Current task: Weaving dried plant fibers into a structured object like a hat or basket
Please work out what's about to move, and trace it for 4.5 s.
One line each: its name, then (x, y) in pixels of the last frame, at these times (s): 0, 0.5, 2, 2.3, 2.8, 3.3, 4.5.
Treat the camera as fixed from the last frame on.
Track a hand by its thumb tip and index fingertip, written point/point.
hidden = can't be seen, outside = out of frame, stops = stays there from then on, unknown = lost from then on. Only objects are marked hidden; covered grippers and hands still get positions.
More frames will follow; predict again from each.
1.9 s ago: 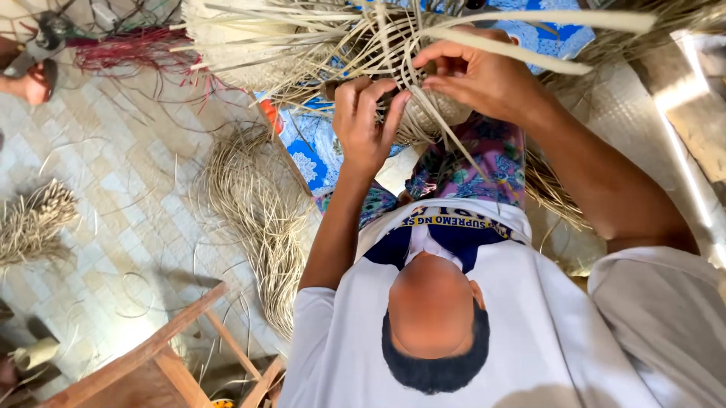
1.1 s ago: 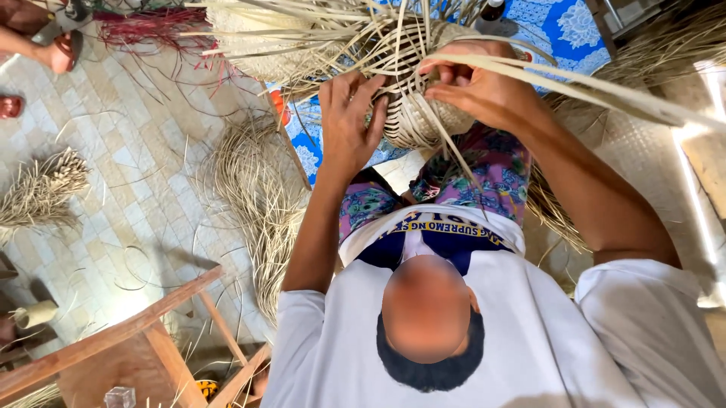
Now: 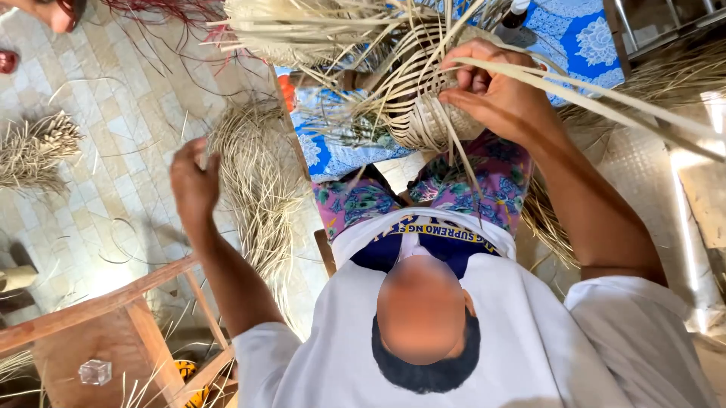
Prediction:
partly woven straw basket: (429, 91) (439, 90) (447, 91) (452, 81) (443, 88) (452, 88) (427, 89)
left hand: (221, 156)/(205, 144) (392, 101)/(401, 92) (436, 75)/outside (426, 65)/outside (362, 164)/(357, 179) (419, 95)/(411, 88) (403, 92)/(411, 87)
right hand: (443, 96)/(441, 70) (441, 97)/(438, 76) (448, 74)/(454, 73) (371, 142)/(372, 131) (468, 88)/(462, 80) (458, 122)/(483, 72) (416, 84)/(420, 76)

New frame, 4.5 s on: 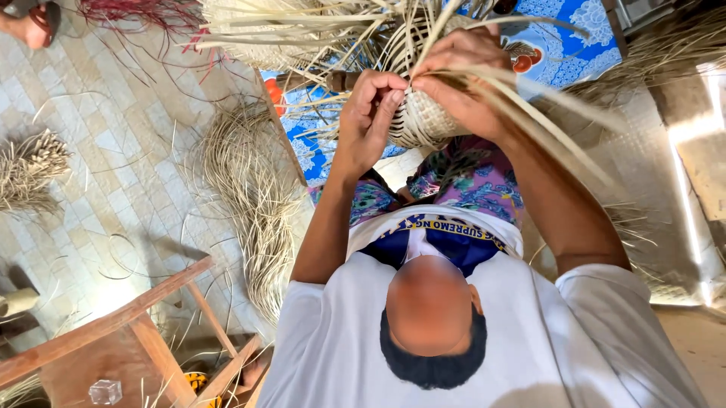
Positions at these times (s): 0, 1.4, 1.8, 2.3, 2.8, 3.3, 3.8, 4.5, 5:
partly woven straw basket: (422, 88) (432, 81) (436, 79) stops
left hand: (398, 93)/(405, 87) (414, 92)/(404, 59) (419, 90)/(410, 76) (417, 87)/(408, 54) (421, 87)/(418, 60) (420, 86)/(423, 68) (428, 82)/(415, 59) (426, 81)/(414, 61) (422, 82)/(410, 63)
right hand: (410, 83)/(413, 74) (424, 74)/(428, 72) (421, 98)/(428, 90) (441, 79)/(432, 81) (425, 75)/(434, 68) (434, 105)/(435, 97) (424, 62)/(416, 54) (416, 26)/(417, 21) (451, 96)/(459, 103)

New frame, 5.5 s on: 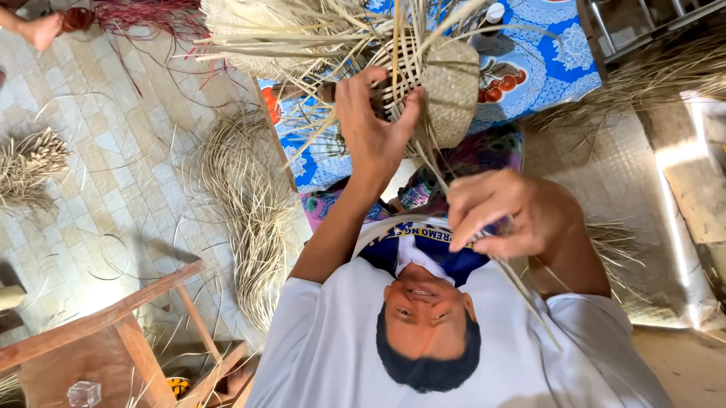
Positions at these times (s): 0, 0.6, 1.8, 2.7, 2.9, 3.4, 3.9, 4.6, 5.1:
left hand: (418, 91)/(388, 76) (423, 97)/(376, 106) (393, 68)/(363, 53) (387, 99)/(388, 90) (384, 97)/(387, 91) (381, 101)/(390, 99) (393, 99)/(386, 75) (401, 91)/(386, 66) (405, 94)/(405, 79)
right hand: (458, 225)/(453, 235) (428, 103)/(420, 67) (330, 194)/(333, 187) (466, 124)/(450, 122) (442, 129)/(442, 92) (393, 102)/(394, 85) (401, 86)/(406, 87) (414, 116)/(411, 105) (404, 89)/(406, 74)

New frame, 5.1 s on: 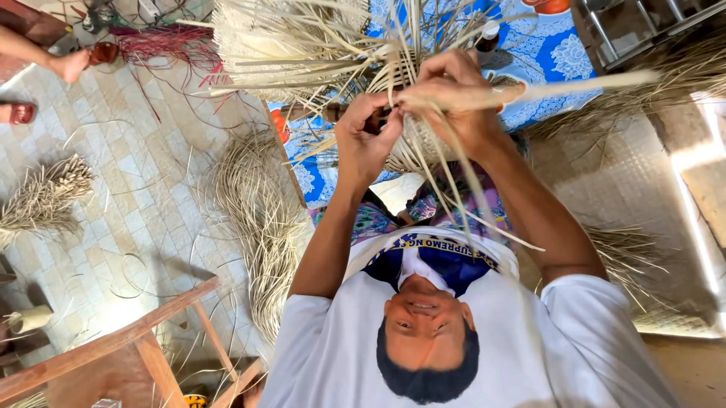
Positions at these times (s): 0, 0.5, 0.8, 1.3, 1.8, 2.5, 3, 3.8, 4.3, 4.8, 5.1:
left hand: (402, 111)/(401, 97) (404, 108)/(391, 83) (411, 110)/(403, 93) (403, 110)/(406, 95) (408, 105)/(404, 88) (408, 104)/(403, 87) (408, 103)/(404, 90) (411, 103)/(406, 88) (415, 105)/(387, 84) (420, 103)/(377, 105) (417, 105)/(374, 107)
right hand: (401, 106)/(403, 92) (409, 96)/(407, 95) (406, 93)/(412, 88) (411, 107)/(409, 97) (414, 100)/(413, 91) (425, 87)/(429, 78) (425, 70)/(416, 62) (434, 134)/(431, 141) (353, 61)/(376, 34) (462, 53)/(460, 56) (423, 92)/(419, 85)

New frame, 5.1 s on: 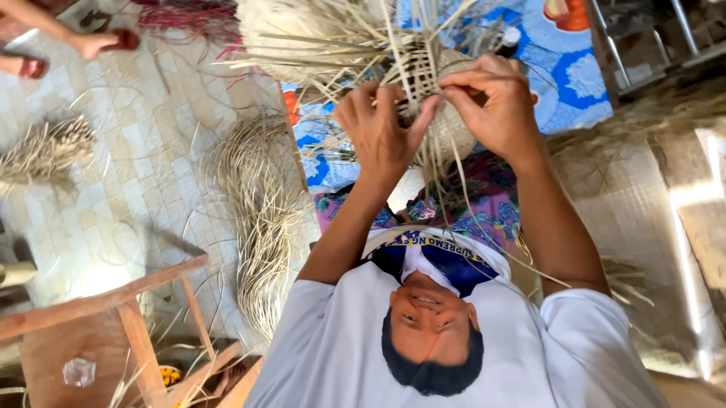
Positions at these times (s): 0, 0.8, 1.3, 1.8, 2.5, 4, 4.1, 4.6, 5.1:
partly woven straw basket: (438, 107) (434, 117) (440, 117) (442, 110) (451, 105) (422, 108) (427, 109) (433, 100) (440, 92)
left hand: (438, 99)/(396, 96) (444, 103)/(419, 99) (443, 108)/(432, 99) (444, 98)/(407, 46) (410, 71)/(383, 43) (405, 101)/(410, 88) (404, 98)/(409, 86) (401, 99)/(403, 85) (405, 95)/(403, 80)
right hand: (445, 88)/(442, 81) (453, 91)/(445, 81) (453, 105)/(441, 96) (443, 105)/(453, 105) (364, 228)/(336, 205) (404, 131)/(432, 79) (411, 131)/(449, 74) (449, 128)/(463, 91) (472, 151)/(515, 91)

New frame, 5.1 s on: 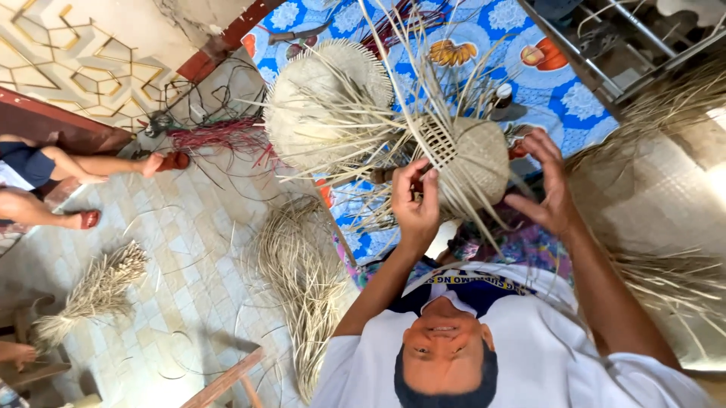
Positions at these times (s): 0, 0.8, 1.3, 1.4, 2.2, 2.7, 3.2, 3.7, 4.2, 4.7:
left hand: (431, 170)/(426, 159) (430, 167)/(428, 161) (433, 166)/(431, 159) (431, 166)/(425, 160) (439, 170)/(436, 159) (441, 167)/(423, 152) (447, 167)/(441, 153) (447, 167)/(443, 147) (446, 164)/(438, 152) (447, 162)/(423, 149)
right hand: (504, 199)/(525, 140) (443, 171)/(443, 168) (444, 161)/(444, 159) (446, 166)/(448, 165) (438, 159)/(441, 147) (459, 171)/(455, 165) (443, 157)/(442, 144) (455, 147)/(453, 145) (457, 176)/(459, 168) (440, 143)/(443, 132)

